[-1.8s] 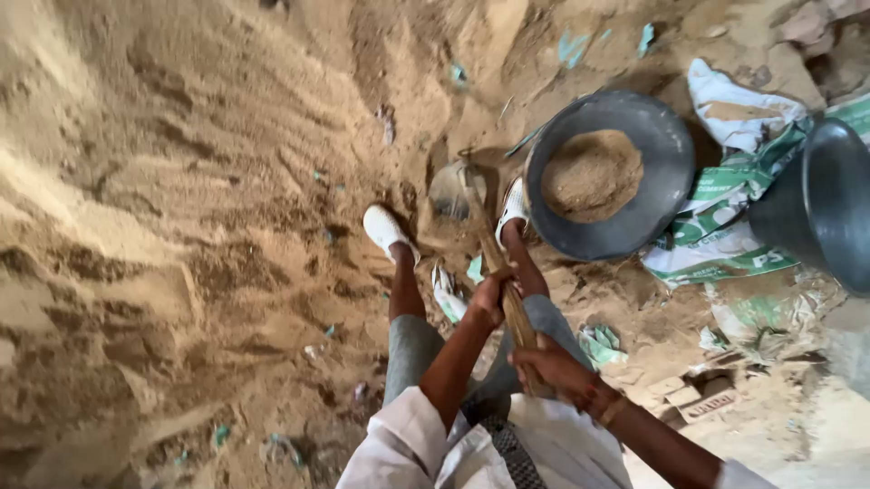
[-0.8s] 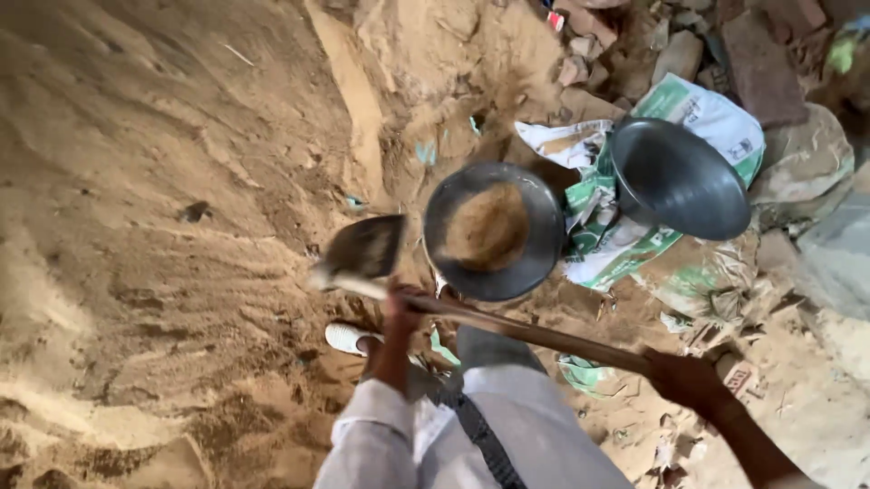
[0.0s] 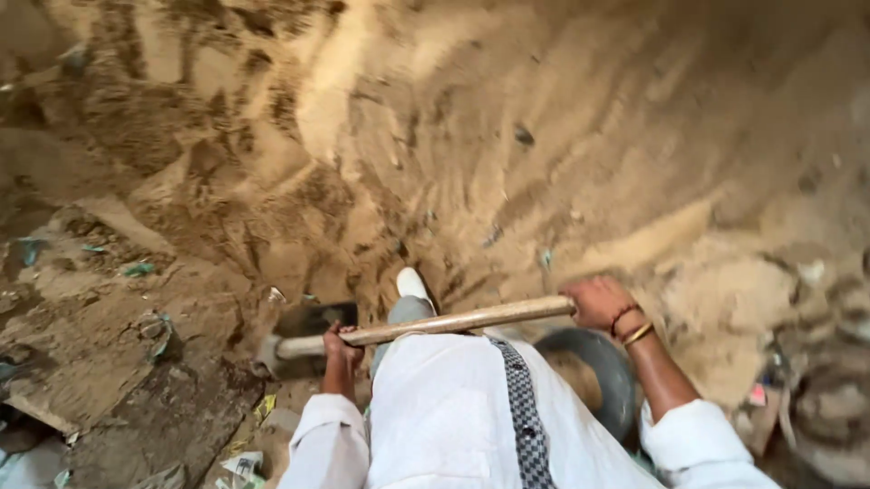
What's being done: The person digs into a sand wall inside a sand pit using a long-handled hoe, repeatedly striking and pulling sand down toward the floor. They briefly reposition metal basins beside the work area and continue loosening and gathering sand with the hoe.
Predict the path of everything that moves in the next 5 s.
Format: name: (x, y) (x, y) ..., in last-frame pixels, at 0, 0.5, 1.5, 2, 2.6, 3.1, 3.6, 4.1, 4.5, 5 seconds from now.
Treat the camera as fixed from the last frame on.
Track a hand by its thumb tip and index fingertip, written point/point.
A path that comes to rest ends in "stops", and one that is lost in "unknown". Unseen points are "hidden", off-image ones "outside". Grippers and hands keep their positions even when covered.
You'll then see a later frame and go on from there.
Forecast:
long wooden-handled hoe: (387, 333) (331, 316) (267, 74) (254, 86) (232, 83) (264, 65) (257, 67) (226, 59) (206, 43) (236, 45)
left hand: (335, 315)/(337, 325) (308, 311)/(307, 319) (344, 89)/(348, 84) (331, 87)/(342, 101) (314, 71)/(325, 83) (326, 46)/(337, 53) (349, 43)/(355, 33) (285, 33)/(294, 32) (307, 65)/(311, 72) (293, 96)/(296, 99)
right hand: (577, 309)/(564, 293) (490, 254)/(481, 246) (274, 105)/(266, 90) (247, 121)/(252, 98) (238, 114)/(247, 97) (285, 90)/(296, 71) (254, 88)/(271, 73) (220, 57)/(229, 47) (209, 72)/(226, 72) (192, 103)/(221, 88)

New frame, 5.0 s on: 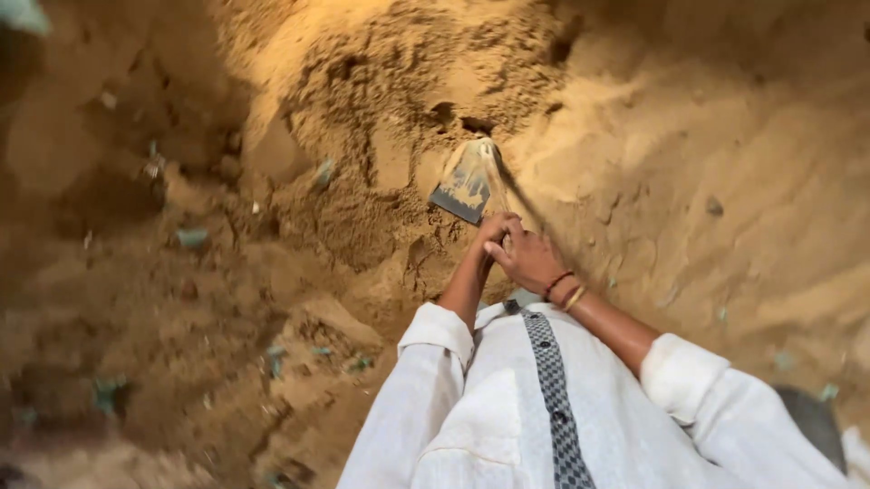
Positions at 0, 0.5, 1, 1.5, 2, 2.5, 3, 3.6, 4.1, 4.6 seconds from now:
long wooden-handled hoe: (493, 185) (523, 198) (550, 203) (588, 239) (681, 291) outside (637, 328) (644, 274) (482, 221) (320, 171)
left hand: (518, 218)/(520, 220) (544, 214)/(544, 215) (549, 212)/(546, 215) (604, 260)/(602, 266) (586, 344)/(585, 313) (705, 389)/(702, 377) (569, 398)/(557, 380) (634, 318)/(633, 327) (322, 317)/(330, 302) (66, 344)/(62, 323)
right hand: (493, 245)/(512, 226) (674, 319)/(672, 322) (650, 299)/(653, 298) (599, 242)/(575, 252) (646, 284)/(648, 284) (827, 356)/(825, 362) (581, 351)/(577, 361) (632, 279)/(626, 287) (530, 159)/(536, 170) (365, 122)/(377, 136)

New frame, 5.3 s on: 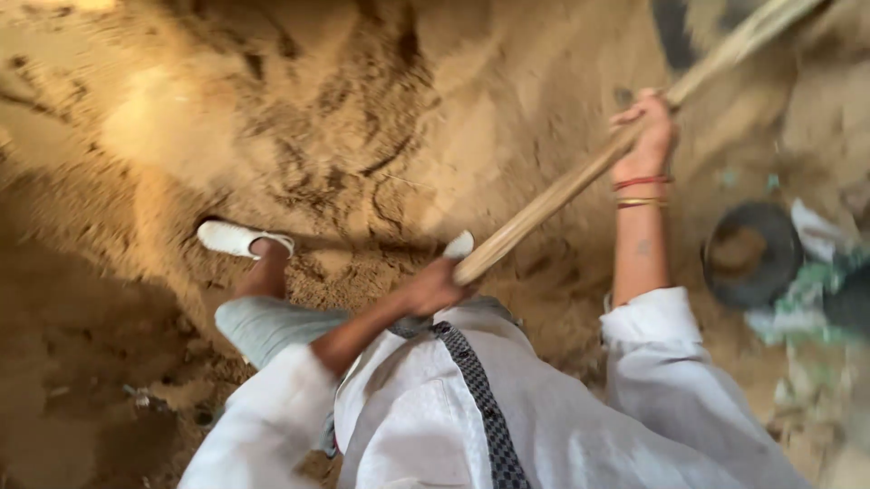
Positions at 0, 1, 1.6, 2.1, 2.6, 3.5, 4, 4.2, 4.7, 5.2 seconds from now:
long wooden-handled hoe: (646, 120) (482, 222) (416, 238) (225, 348) (160, 356) (650, 113) (483, 200) (466, 209) (451, 197) (365, 221)
left hand: (473, 293)/(472, 274) (477, 289)/(477, 294) (405, 326)/(404, 333) outside outside (510, 238)/(503, 230) (457, 302)/(445, 300) (455, 301)/(454, 304) (450, 256)/(448, 264) (206, 440)/(221, 402)
right hand: (645, 96)/(649, 98) (454, 262)/(453, 268) (424, 193)/(424, 200) (272, 248)/(285, 253) (172, 292)/(192, 294) (556, 164)/(550, 173) (444, 261)/(444, 267) (439, 254)/(438, 263) (456, 179)/(448, 194) (417, 125)/(422, 147)

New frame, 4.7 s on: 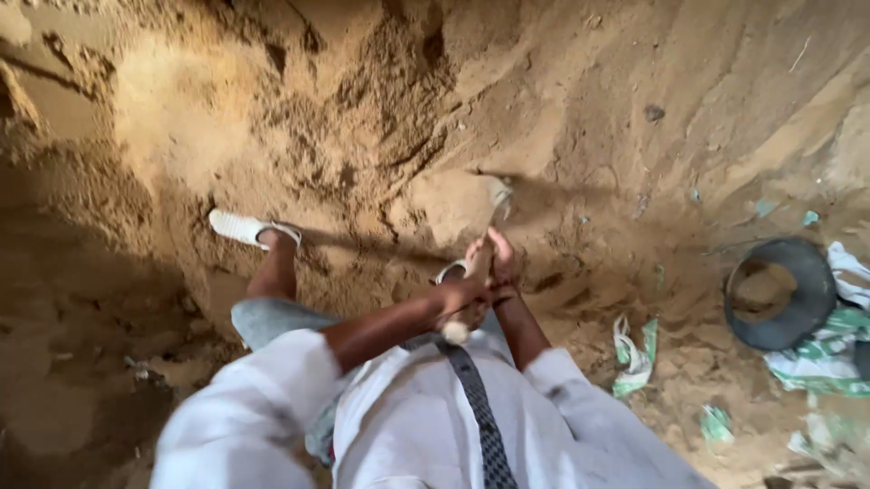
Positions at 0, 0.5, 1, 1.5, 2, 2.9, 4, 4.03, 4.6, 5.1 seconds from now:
long wooden-handled hoe: (487, 244) (406, 263) (147, 349) (397, 180) (465, 142) (393, 149) (376, 165) (377, 167) (447, 170) (439, 203)
left hand: (482, 300)/(480, 308) (251, 453)/(266, 419) outside (310, 305)/(301, 253) (443, 240)/(430, 213) (374, 227)/(357, 207) (330, 242)/(327, 235) (334, 243)/(329, 236) (499, 267)/(480, 263) (489, 360)/(471, 347)
right hand: (492, 227)/(484, 241) (459, 175)/(463, 195) (177, 265)/(195, 273) (424, 129)/(424, 144) (430, 193)/(422, 208) (371, 196)/(374, 208) (568, 209)/(565, 212) (570, 208)/(567, 210) (511, 189)/(511, 192) (442, 232)/(449, 242)

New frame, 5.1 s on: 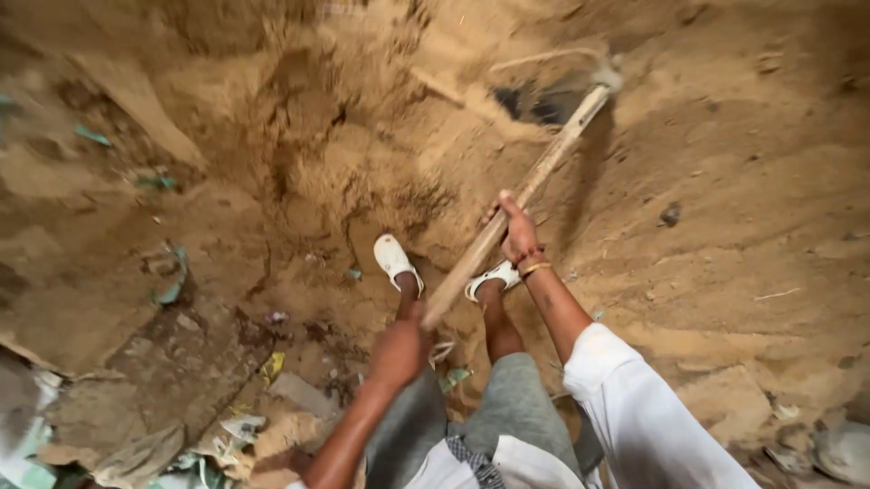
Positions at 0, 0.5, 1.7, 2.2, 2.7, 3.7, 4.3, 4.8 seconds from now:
long wooden-handled hoe: (537, 179) (580, 159) (560, 265) (575, 307) (355, 215) (734, 285) (529, 260) (564, 268)
left hand: (425, 340)/(420, 312) (410, 312)/(417, 292) (581, 318)/(580, 324) (492, 363)/(488, 366) (49, 259)/(67, 245) (576, 351)/(566, 350) (509, 375)/(505, 374) (573, 329)/(570, 331)
right hand: (501, 195)/(492, 207) (529, 180)/(531, 192) (547, 263)/(549, 273) (615, 280)/(612, 285) (378, 188)/(383, 194) (664, 291)/(658, 297) (495, 307)/(494, 312) (555, 277)/(548, 279)

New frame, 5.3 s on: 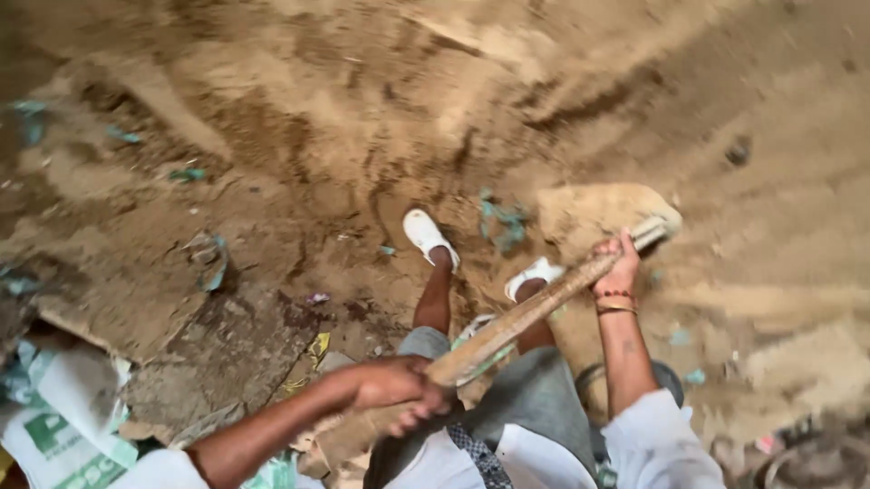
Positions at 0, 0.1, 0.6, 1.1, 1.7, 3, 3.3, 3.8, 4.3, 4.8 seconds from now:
long wooden-handled hoe: (571, 284) (539, 265) (299, 242) (567, 316) (722, 246) (648, 330) (577, 293) (329, 255) (626, 338) (816, 253)
left hand: (439, 404)/(444, 399) (366, 373)/(372, 360) (4, 362)/(6, 337) (391, 459)/(401, 440) (582, 333)/(574, 331) (612, 455)/(615, 461) (395, 392)/(415, 371) (29, 415)/(31, 384) (471, 480)/(472, 447) (608, 341)/(616, 318)
right hand: (626, 230)/(617, 248) (592, 213)/(593, 228) (314, 201)/(322, 215) (598, 276)/(598, 278) (606, 276)/(602, 284) (652, 289)/(650, 292) (618, 242)/(620, 254) (342, 215)/(352, 225) (652, 290)/(658, 290) (646, 294)/(637, 294)

